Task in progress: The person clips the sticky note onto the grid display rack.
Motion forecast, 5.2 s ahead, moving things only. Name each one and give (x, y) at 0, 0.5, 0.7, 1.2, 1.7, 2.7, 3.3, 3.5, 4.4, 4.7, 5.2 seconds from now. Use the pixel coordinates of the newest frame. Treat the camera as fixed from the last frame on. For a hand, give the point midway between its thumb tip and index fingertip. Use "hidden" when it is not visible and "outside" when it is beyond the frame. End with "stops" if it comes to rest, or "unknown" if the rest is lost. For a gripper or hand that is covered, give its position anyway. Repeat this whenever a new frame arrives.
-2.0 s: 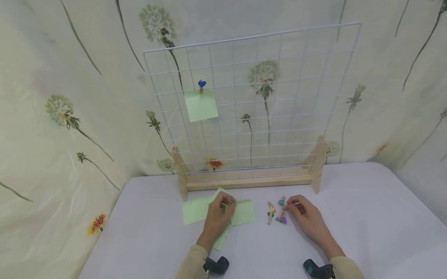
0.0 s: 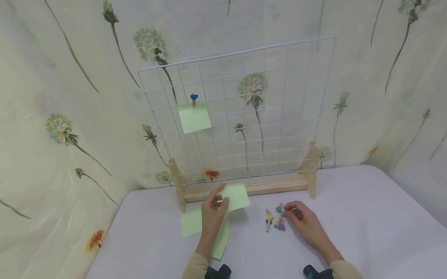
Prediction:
light green sticky note: (235, 197) (236, 189) (235, 185) (235, 179) (237, 172) (235, 164) (234, 159) (235, 158) (231, 153) (234, 149) (235, 144)
red heart wooden clothespin: (284, 213) (285, 213) (285, 213) (285, 210) (288, 207) (281, 198) (279, 191) (278, 188) (277, 174) (276, 170) (277, 167)
left hand: (235, 189) (235, 181) (235, 179) (235, 171) (234, 168) (236, 157) (235, 153) (235, 152) (233, 146) (238, 142) (240, 139)
right hand: (291, 207) (292, 205) (292, 204) (293, 203) (296, 200) (288, 193) (286, 187) (284, 186) (284, 171) (283, 167) (283, 164)

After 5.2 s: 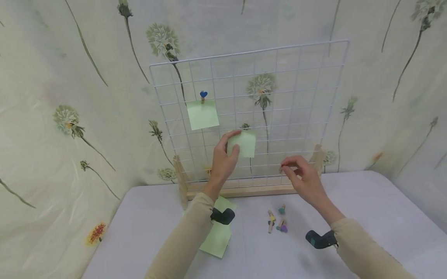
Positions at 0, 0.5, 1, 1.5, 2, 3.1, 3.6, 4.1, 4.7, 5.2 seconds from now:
light green sticky note: (242, 143) (246, 138) (246, 133) (242, 124) (242, 119) (241, 112) stops
red heart wooden clothespin: (282, 168) (277, 157) (276, 142) (275, 134) (269, 126) (258, 106) (254, 100) (249, 94) (246, 92) (243, 93)
left hand: (247, 138) (249, 134) (249, 127) (243, 121) (244, 117) (244, 112) stops
right hand: (289, 166) (284, 155) (284, 139) (284, 130) (277, 123) (266, 105) (264, 97) (262, 93) (258, 93) (255, 94)

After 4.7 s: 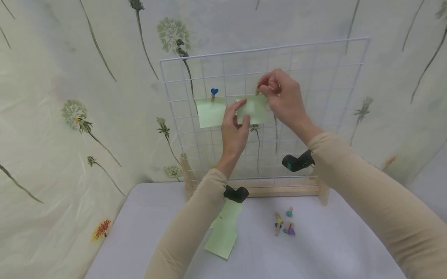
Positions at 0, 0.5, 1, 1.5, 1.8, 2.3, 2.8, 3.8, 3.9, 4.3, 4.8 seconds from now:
right hand: (270, 91) (267, 92) (266, 93) (266, 92) (265, 93) (265, 94) (265, 94) (265, 87) (265, 88) (272, 104) (284, 121)

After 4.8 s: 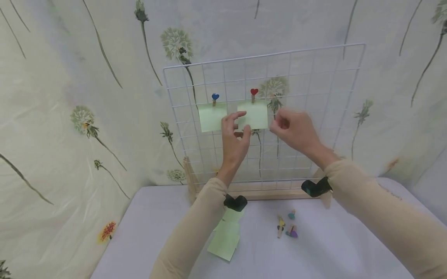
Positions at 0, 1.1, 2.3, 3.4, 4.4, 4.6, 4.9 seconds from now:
left hand: (255, 121) (260, 129) (258, 139) (245, 160) (229, 186) (228, 191) (228, 194)
right hand: (284, 126) (287, 143) (288, 154) (292, 163) (299, 184) (300, 189) (300, 195)

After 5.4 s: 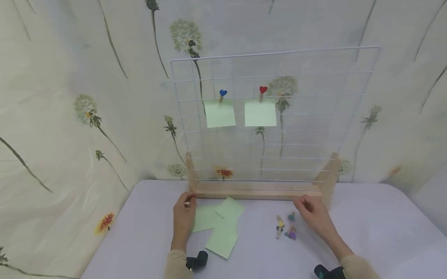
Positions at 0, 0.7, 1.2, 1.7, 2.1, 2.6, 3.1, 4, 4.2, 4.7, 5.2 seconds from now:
light green sticky note: (203, 219) (203, 219) (203, 219) (203, 219) (205, 214) (201, 208) (202, 210) (200, 209) (197, 209) (205, 206) (217, 209)
left hand: (206, 194) (202, 202) (203, 206) (203, 209) (202, 208) (200, 204) (203, 206) (199, 199) (199, 198) (203, 196) (217, 195)
right hand: (301, 202) (315, 212) (312, 215) (310, 215) (310, 216) (310, 215) (310, 216) (309, 215) (309, 213) (305, 210) (297, 215)

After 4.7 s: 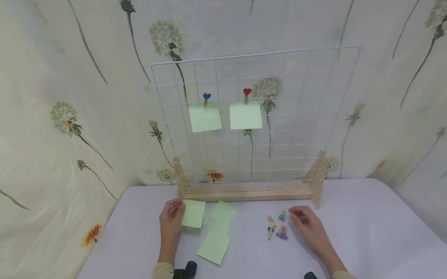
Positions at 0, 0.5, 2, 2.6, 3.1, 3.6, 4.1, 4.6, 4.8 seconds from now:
light green sticky note: (193, 214) (203, 215) (240, 201) (250, 183) (256, 177) (261, 174) (267, 167) (274, 162) (275, 159)
teal heart wooden clothespin: (282, 216) (282, 217) (287, 217) (290, 215) (287, 214) (289, 210) (296, 191) (304, 170) (305, 165)
left hand: (193, 201) (207, 199) (240, 192) (251, 178) (257, 172) (260, 167) (267, 165) (271, 161) (272, 158)
right hand: (296, 209) (288, 214) (294, 212) (296, 209) (295, 208) (296, 204) (303, 187) (311, 167) (312, 162)

